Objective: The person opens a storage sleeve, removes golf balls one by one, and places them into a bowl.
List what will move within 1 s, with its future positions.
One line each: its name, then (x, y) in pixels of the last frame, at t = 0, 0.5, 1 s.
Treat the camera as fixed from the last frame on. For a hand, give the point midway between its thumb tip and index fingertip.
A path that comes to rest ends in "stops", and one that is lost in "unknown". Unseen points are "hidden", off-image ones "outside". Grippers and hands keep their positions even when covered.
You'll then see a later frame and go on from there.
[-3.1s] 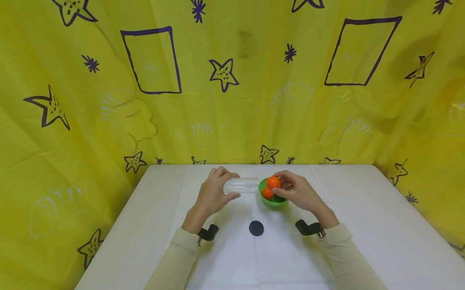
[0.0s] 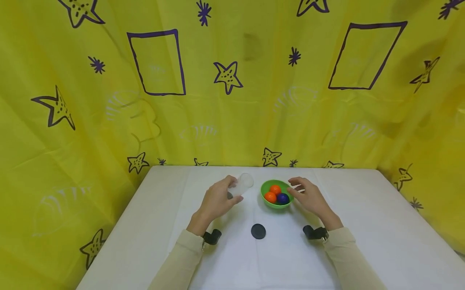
right hand: (292, 185) (301, 186) (312, 185)

